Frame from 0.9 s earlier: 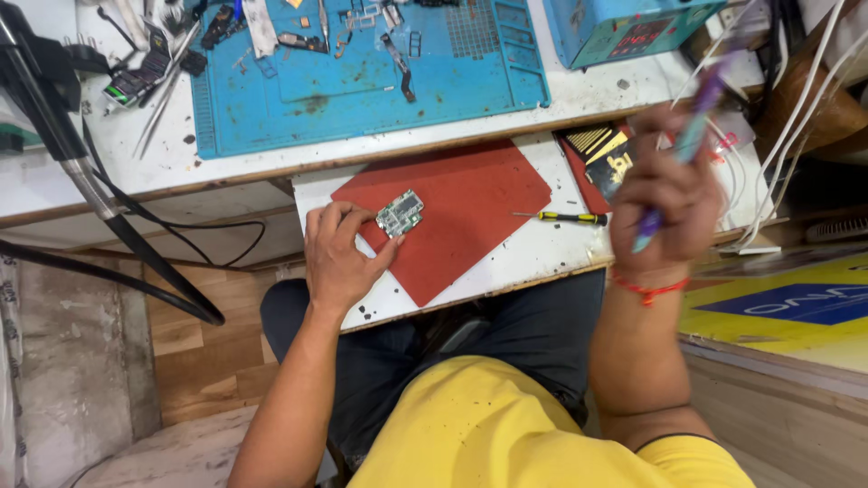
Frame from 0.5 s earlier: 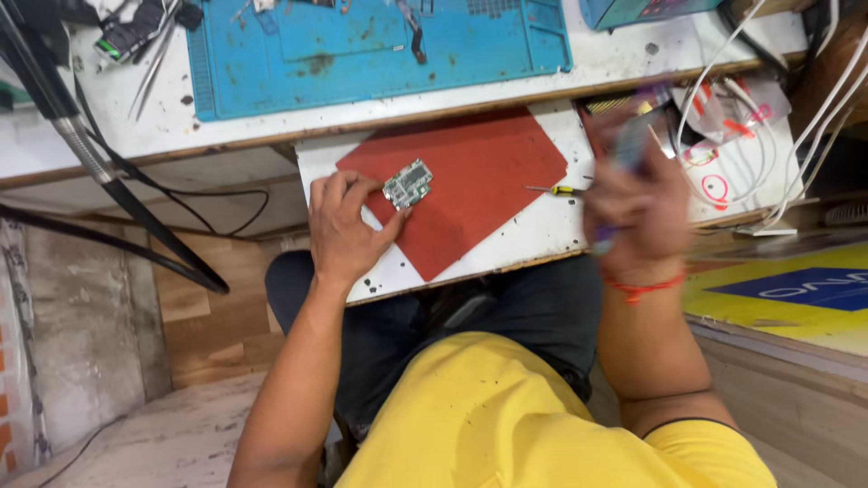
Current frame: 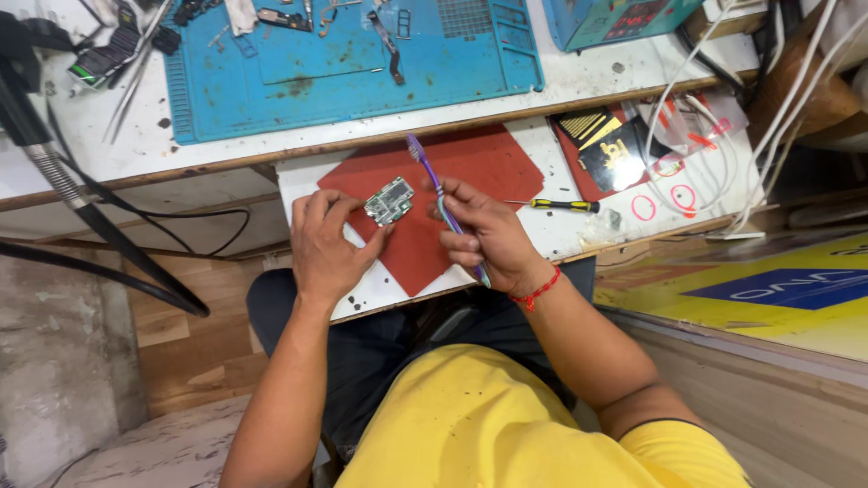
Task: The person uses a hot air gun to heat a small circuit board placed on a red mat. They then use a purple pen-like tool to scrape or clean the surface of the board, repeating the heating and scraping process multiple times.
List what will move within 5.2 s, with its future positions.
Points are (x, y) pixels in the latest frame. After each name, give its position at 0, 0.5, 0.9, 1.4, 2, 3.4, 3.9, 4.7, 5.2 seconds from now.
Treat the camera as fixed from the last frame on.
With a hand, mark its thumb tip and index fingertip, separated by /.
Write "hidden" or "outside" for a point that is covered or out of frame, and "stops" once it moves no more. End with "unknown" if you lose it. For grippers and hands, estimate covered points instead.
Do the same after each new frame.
purple and teal toothbrush: (446, 210) (531, 203) (643, 96) (403, 208) (400, 211) (393, 184) (379, 203) (394, 174) (383, 206)
left hand: (386, 230)/(362, 207) (383, 235)/(362, 211) (383, 235)/(358, 211) (380, 234)/(359, 206) (381, 234)/(359, 209) (376, 220)/(353, 195) (377, 220)/(352, 193) (379, 220)/(354, 196) (374, 222)/(340, 191)
right hand: (471, 189)/(451, 177) (546, 159)/(503, 152) (675, 72)/(655, 54) (418, 231)/(392, 201) (428, 242)/(392, 207) (432, 224)/(393, 197) (429, 227)/(388, 200) (434, 211)/(395, 185) (429, 228)/(386, 206)

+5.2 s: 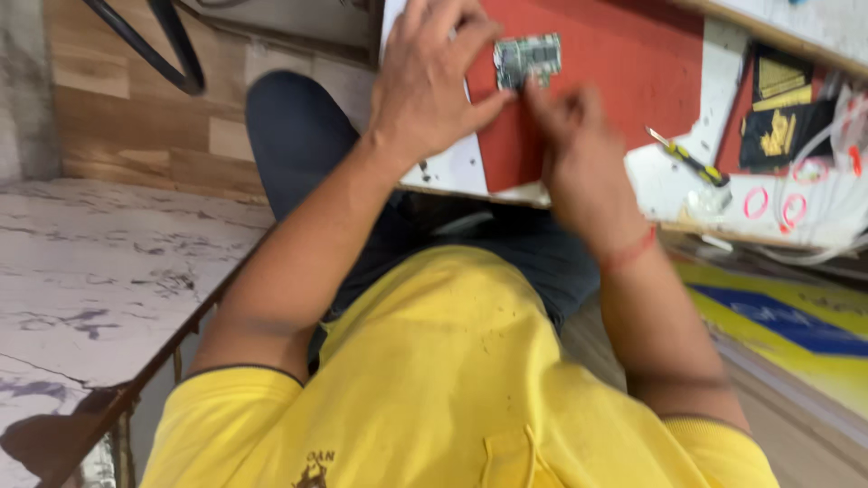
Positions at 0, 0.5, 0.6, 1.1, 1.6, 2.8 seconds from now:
purple and teal toothbrush: (526, 79) (510, 47) (519, 60) (563, 48) (577, 51) (528, 83)
small green circuit board: (528, 61) (537, 50) (539, 43) (540, 54) (543, 59) (540, 65)
left hand: (506, 93)/(495, 29) (509, 92)/(500, 22) (511, 88)/(505, 22) (516, 94)/(507, 37) (519, 95)/(514, 41) (512, 102)/(505, 52)
right hand: (564, 134)/(533, 80) (547, 123)/(525, 63) (561, 125)/(534, 64) (581, 116)/(567, 57) (588, 125)/(573, 66) (575, 136)/(548, 80)

